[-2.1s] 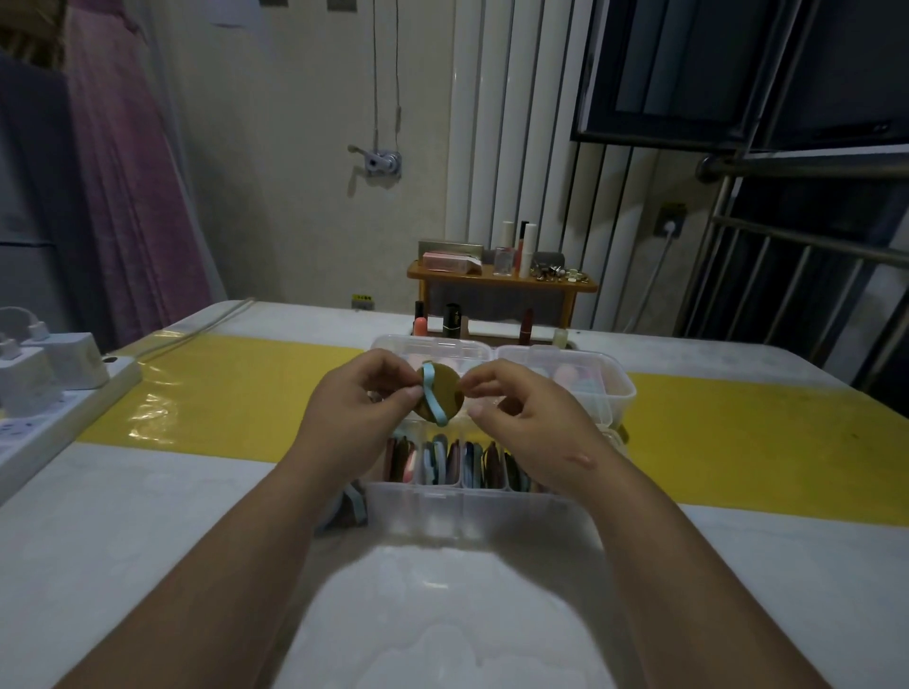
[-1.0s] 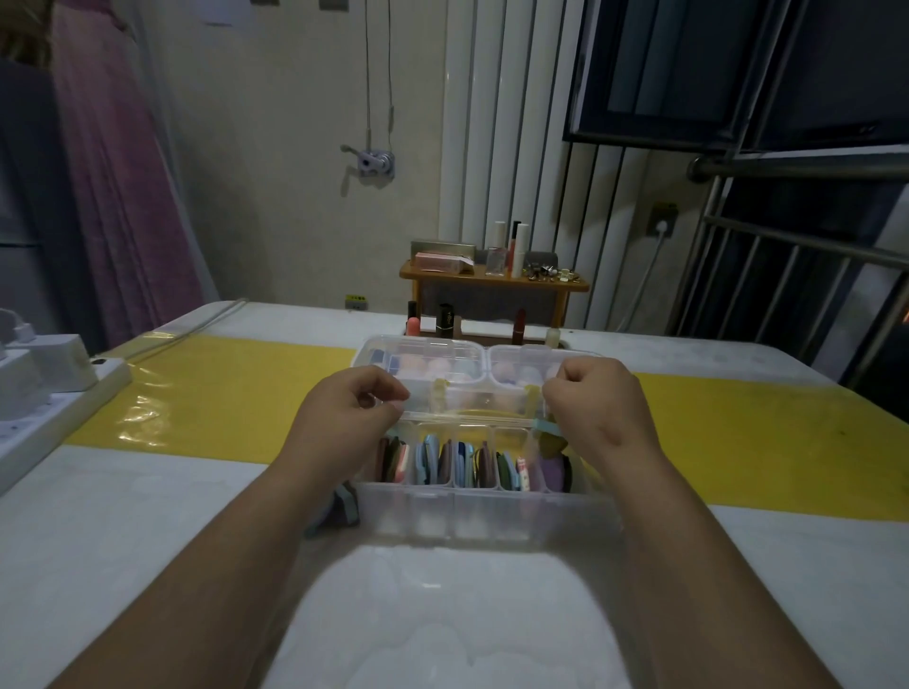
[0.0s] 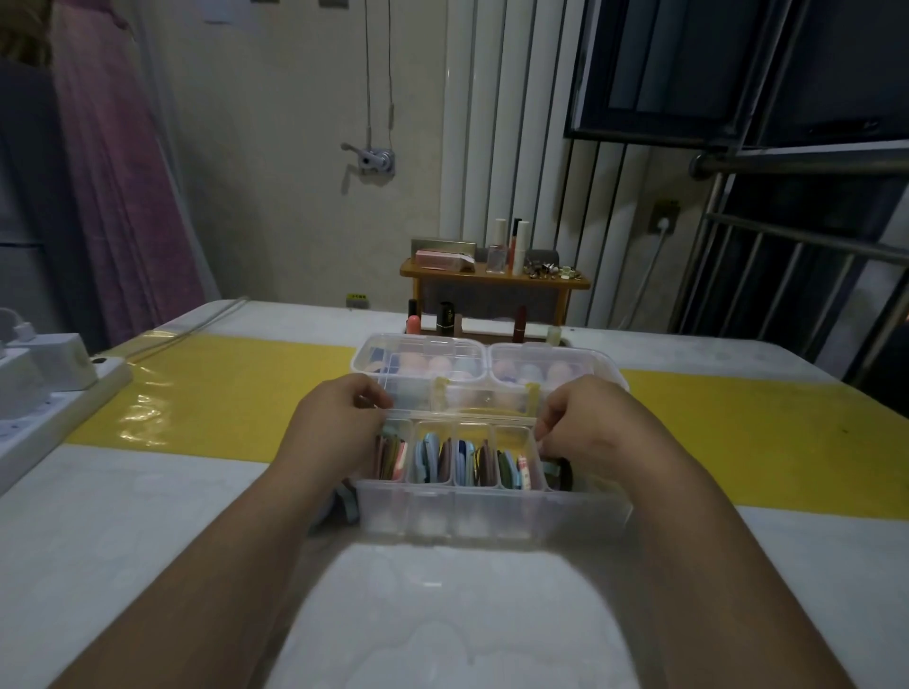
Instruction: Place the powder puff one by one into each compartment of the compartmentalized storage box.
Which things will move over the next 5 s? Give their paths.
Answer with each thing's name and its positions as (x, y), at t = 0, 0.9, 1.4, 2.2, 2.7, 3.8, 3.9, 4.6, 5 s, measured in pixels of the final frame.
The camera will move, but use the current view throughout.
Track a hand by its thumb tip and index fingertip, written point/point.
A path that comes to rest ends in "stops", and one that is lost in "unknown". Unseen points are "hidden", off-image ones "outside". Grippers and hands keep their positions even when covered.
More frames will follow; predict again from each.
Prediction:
dark green puff with ribbon: hidden hidden (360, 418) (351, 372) (407, 377) (510, 396) (527, 401) (594, 458) (591, 475)
left hand: (381, 412)/(392, 407) (366, 405)/(356, 400) (372, 430)/(354, 424) (350, 368)/(344, 353) (385, 373)/(395, 338) (380, 395)/(396, 387) (384, 398)/(398, 390) (458, 408)/(457, 390) (450, 406)/(451, 396)
right hand: (544, 438)/(536, 444) (525, 418)/(515, 428) (519, 415)/(505, 424) (516, 410)/(499, 415) (499, 408)/(483, 411) (526, 384)/(511, 381) (542, 387)/(525, 386) (584, 421)/(580, 435) (580, 445)/(573, 443)

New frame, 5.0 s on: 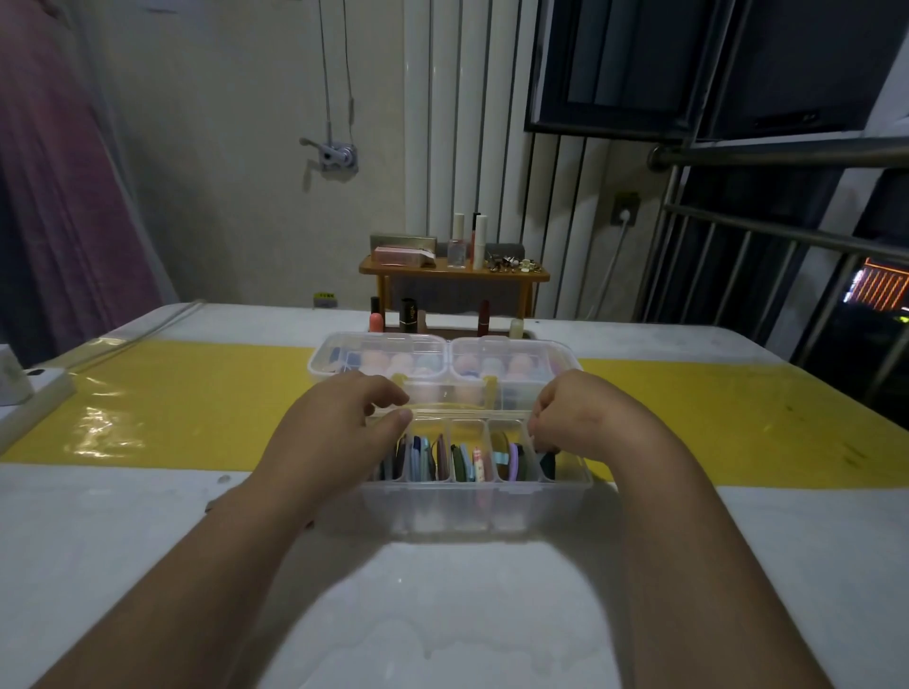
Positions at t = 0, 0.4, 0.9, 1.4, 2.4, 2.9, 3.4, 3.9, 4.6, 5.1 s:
clear compartment storage box: (452, 484) (452, 484) (452, 484) (442, 483) (499, 487) (485, 486) (440, 484) stops
round blue powder puff: hidden hidden hidden hidden (348, 437) (330, 388) (339, 380) (377, 397) (464, 406) (533, 412)
left hand: (406, 403)/(407, 392) (405, 401)/(408, 394) (308, 391)/(337, 366) (340, 429)/(337, 425) (343, 420)/(332, 423) (319, 378)/(314, 380) (328, 368)/(322, 366) (367, 380)/(353, 386) (359, 392)/(367, 397) (375, 400)/(382, 404)
right hand: (536, 435)/(530, 433) (540, 423)/(534, 435) (497, 399)/(481, 405) (418, 431)/(426, 409) (485, 422)/(485, 417) (452, 410)/(457, 417) (415, 401)/(415, 397) (398, 388)/(387, 389) (480, 390)/(462, 388) (532, 375)/(534, 389)

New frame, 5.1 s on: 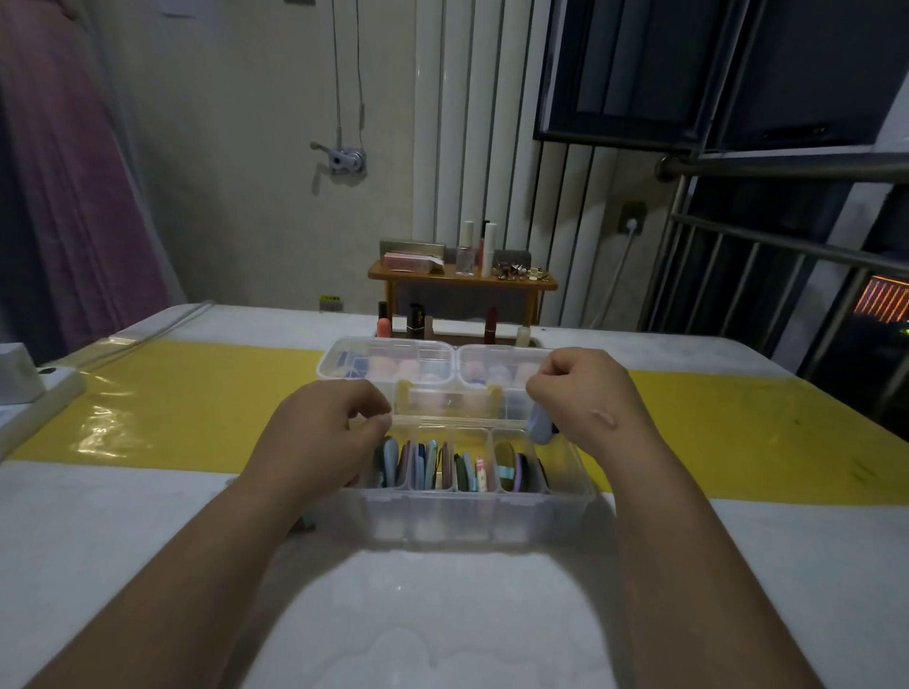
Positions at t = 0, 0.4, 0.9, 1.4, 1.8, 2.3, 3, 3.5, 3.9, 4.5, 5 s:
clear compartment storage box: (452, 494) (452, 494) (452, 494) (452, 494) (452, 494) (452, 494) (452, 494) (448, 491) (482, 492) (500, 497) (500, 497)
round blue powder puff: (541, 422) (555, 454) (552, 472) (550, 476) (601, 482) stops
pink powder puff: hidden hidden hidden hidden hidden hidden (241, 512) (236, 522) (277, 494) (310, 470) (323, 414)
light blue powder puff: hidden hidden hidden hidden hidden hidden (272, 519) (286, 506) (304, 473) (329, 465) (329, 465)
brown puff with blue ribbon: hidden hidden hidden hidden hidden hidden (302, 511) (306, 509) (322, 465) (353, 449) (353, 449)
left hand: (384, 406)/(391, 411) (383, 407)/(390, 410) (383, 406)/(390, 410) (385, 406)/(392, 409) (387, 405)/(393, 410) (379, 402)/(387, 406) (302, 470)/(318, 452) (290, 530)/(305, 486) (308, 480)/(292, 455) (318, 425)/(313, 419) (299, 416)/(295, 398)
right hand: (541, 385)/(543, 399) (552, 430)/(547, 437) (544, 435)/(534, 442) (548, 436)/(539, 443) (553, 437)/(544, 434) (521, 410)/(524, 426) (406, 451)/(413, 415) (418, 492)/(430, 451) (461, 501)/(465, 459) (451, 448)/(474, 445) (452, 401)/(449, 400)

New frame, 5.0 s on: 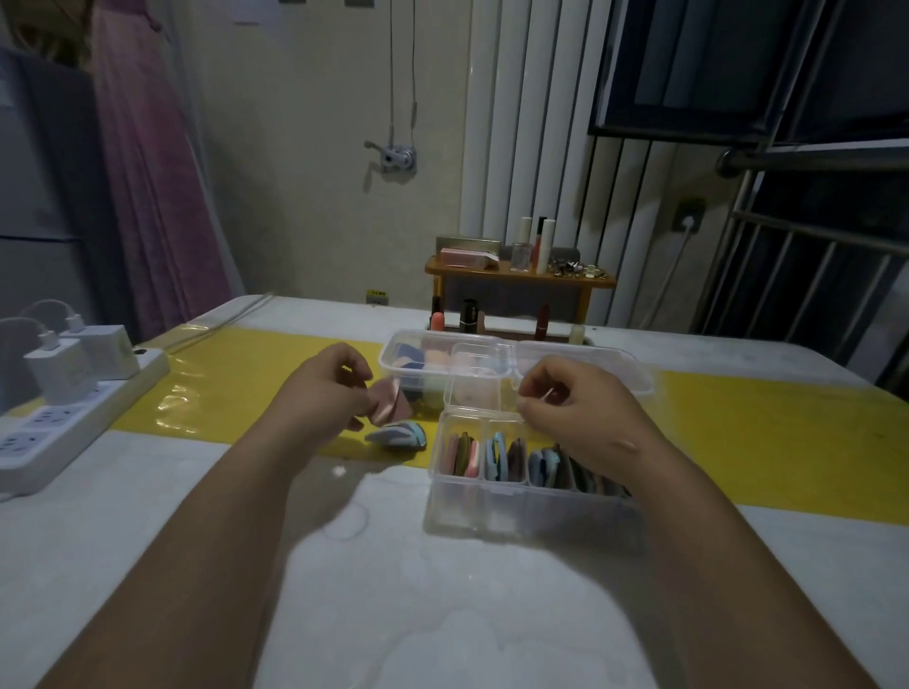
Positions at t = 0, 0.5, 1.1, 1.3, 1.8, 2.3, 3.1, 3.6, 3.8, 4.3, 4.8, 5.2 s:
pink powder puff: (388, 402) (463, 386) (564, 383) (614, 401) (664, 428) (678, 468) (676, 485) hidden hidden hidden hidden hidden
light blue powder puff: (391, 436) (391, 436) (391, 436) (391, 436) (391, 436) (391, 436) (391, 436) (391, 436) (391, 436) (401, 448) (397, 417) (454, 386)
left hand: (365, 403)/(363, 385) (444, 390)/(438, 381) (483, 409)/(491, 402) (486, 392)/(493, 391) (485, 396)/(493, 399) (485, 397)/(492, 400) (484, 396)/(492, 399) (458, 385)/(470, 383) (427, 385)/(442, 377) (386, 432)/(390, 425) (383, 403)/(375, 393) (433, 369)/(435, 368)
right hand: (517, 394)/(514, 393) (491, 389)/(473, 381) (581, 368)/(564, 375) (627, 381)/(617, 386) (672, 401)/(661, 409) (673, 435)/(671, 442) (664, 445)/(656, 443) (632, 421)/(620, 421) (577, 397)/(564, 396) (537, 393)/(522, 393) (547, 390)/(535, 390) (535, 385)/(523, 380)

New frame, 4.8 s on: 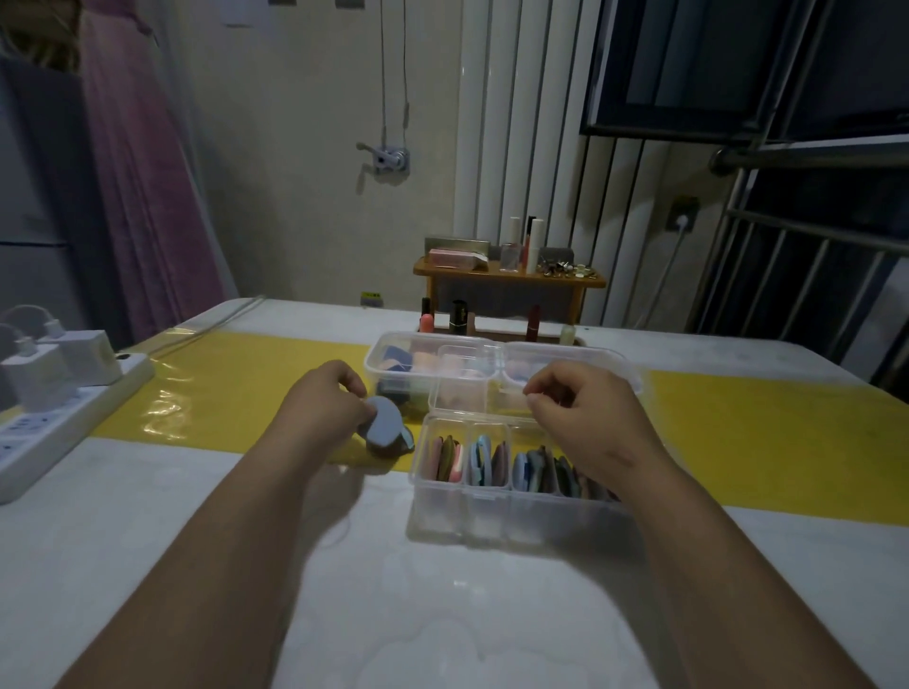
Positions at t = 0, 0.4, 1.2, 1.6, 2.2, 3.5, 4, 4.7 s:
light blue powder puff: (381, 420) (436, 389) (515, 376) (525, 378) (522, 384) (500, 439) (496, 450) (495, 461)
left hand: (367, 406)/(359, 397) (416, 372)/(418, 371) (462, 405)/(485, 390) (470, 451)/(506, 456) (488, 459)/(500, 478) (479, 451)/(503, 464) (478, 456)/(507, 465) (480, 455)/(510, 470)
right hand: (532, 392)/(520, 392) (519, 387)/(507, 382) (533, 380)/(528, 373) (545, 379)/(540, 372) (541, 383)/(534, 376) (501, 410)/(484, 409) (487, 408)/(482, 406) (485, 429)/(478, 430)

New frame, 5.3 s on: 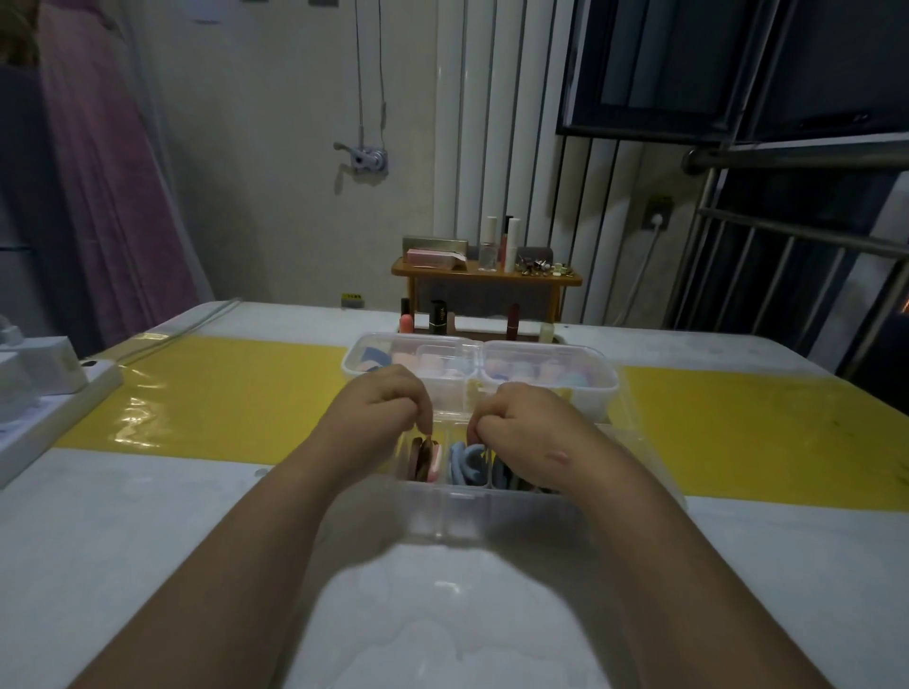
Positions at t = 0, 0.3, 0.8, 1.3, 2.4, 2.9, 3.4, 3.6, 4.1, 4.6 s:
brown puff with blue ribbon: hidden hidden hidden hidden (377, 440) (373, 390) (490, 395) (519, 406) (521, 419) (509, 452)
left hand: (412, 419)/(434, 431) (406, 409)/(410, 402) (403, 415)/(414, 411) (402, 420)/(410, 412) (373, 434)/(362, 425) (346, 393)/(351, 384) (467, 394)/(478, 381) (466, 441)/(497, 443) (498, 466)/(501, 483) (495, 470)/(510, 485)
right hand: (474, 420)/(461, 441) (461, 442)/(469, 456) (469, 422)/(479, 454) (474, 451)/(462, 432) (508, 404)/(480, 403) (513, 391)/(487, 385) (496, 385)/(487, 380) (520, 392)/(512, 395) (524, 387)/(510, 409) (505, 423)/(487, 437)

